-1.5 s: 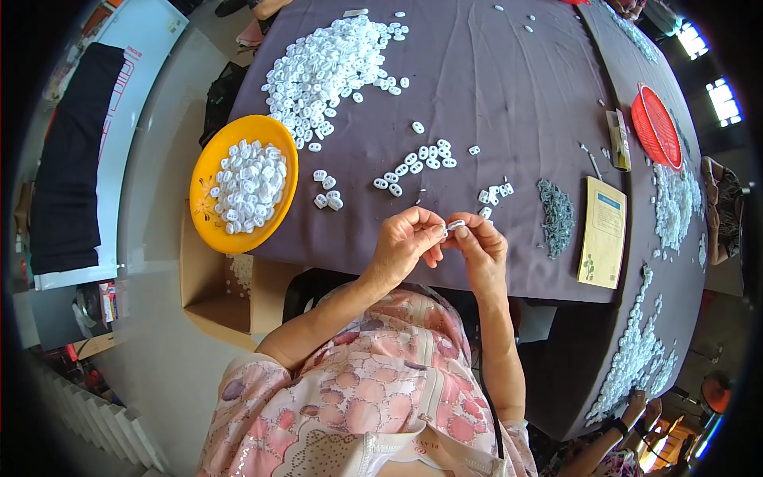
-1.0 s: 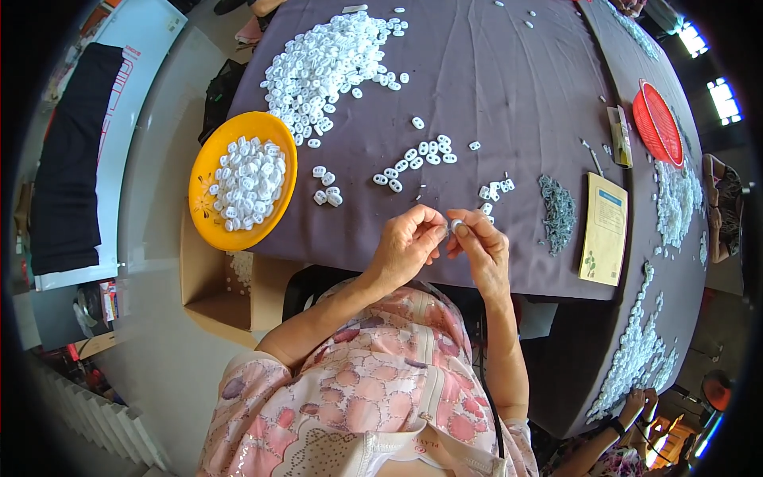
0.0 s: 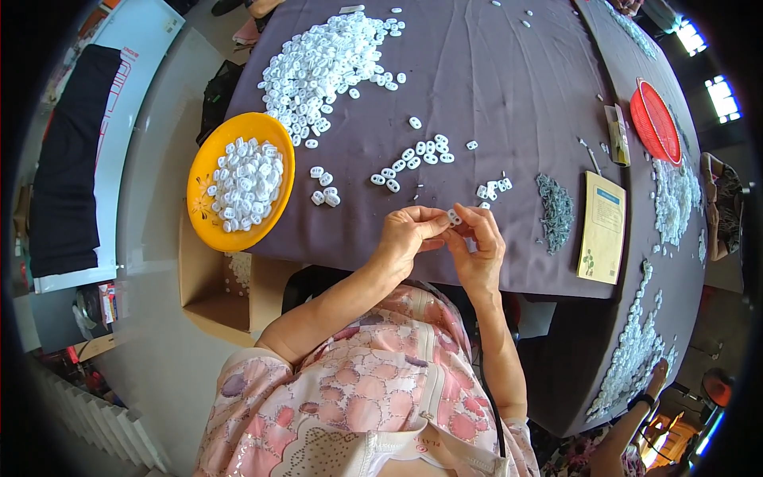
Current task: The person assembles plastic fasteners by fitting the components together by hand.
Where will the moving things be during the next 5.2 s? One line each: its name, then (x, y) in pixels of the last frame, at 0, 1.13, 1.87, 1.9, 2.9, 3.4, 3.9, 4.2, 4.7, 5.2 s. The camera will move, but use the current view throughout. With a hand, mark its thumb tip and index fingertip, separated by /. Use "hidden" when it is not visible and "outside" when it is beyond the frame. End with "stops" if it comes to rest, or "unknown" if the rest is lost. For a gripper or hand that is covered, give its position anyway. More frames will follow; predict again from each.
white oval plastic fastener: (453, 217) (449, 230) (446, 232) (445, 232) (357, 206) stops
small white plastic fastener insert: (484, 206) (484, 206) (484, 206) (484, 206) (486, 219) (496, 220) (507, 221) (502, 224) (492, 236) (486, 237)
left hand: (445, 214)/(447, 215) (442, 219)/(446, 225) (440, 224)/(441, 230) (440, 224)/(440, 230) (358, 207)/(353, 205) (417, 197)/(413, 194) (461, 212)/(457, 209) (475, 224)/(477, 226) (469, 232)/(469, 238) (468, 234)/(468, 238)
right hand: (450, 230)/(456, 207) (445, 236)/(447, 218) (445, 233)/(445, 223) (444, 233)/(445, 222) (485, 222)/(491, 220) (493, 224)/(495, 220) (494, 221)/(494, 221) (485, 226)/(483, 227) (542, 245)/(543, 242) (535, 236)/(536, 234)

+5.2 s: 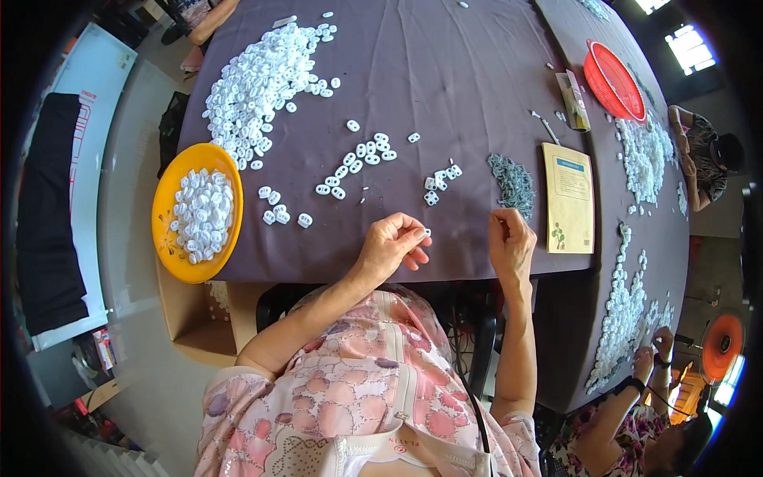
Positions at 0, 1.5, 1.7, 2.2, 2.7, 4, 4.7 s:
small white plastic fastener insert: (427, 233) (431, 213) (431, 213) (426, 212) (425, 213) (418, 220) (412, 220)
left hand: (422, 229)/(424, 232) (426, 212)/(426, 214) (425, 213)/(424, 213) (420, 210)/(422, 215) (418, 210)/(422, 215) (413, 215)/(419, 221) (409, 218)/(413, 222)
right hand: (494, 218)/(495, 217) (429, 226)/(436, 212) (428, 226)/(437, 212) (471, 218)/(475, 209) (432, 225)/(432, 224) (427, 219)/(425, 219) (419, 223)/(418, 224)

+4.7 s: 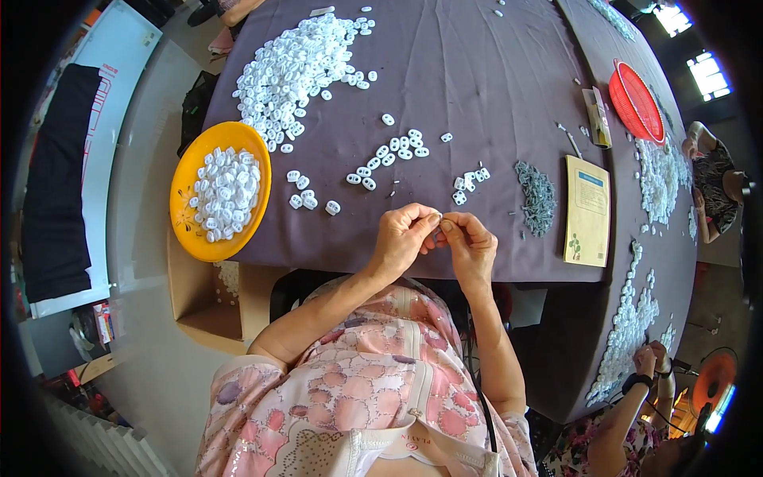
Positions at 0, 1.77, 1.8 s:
small white plastic fastener insert: (439, 217) (392, 200) (391, 200)
left hand: (436, 215)/(440, 219) (388, 199)/(391, 202) (388, 199)/(391, 202)
right hand: (446, 221)/(444, 221) (415, 164)/(416, 163) (417, 168)/(417, 169)

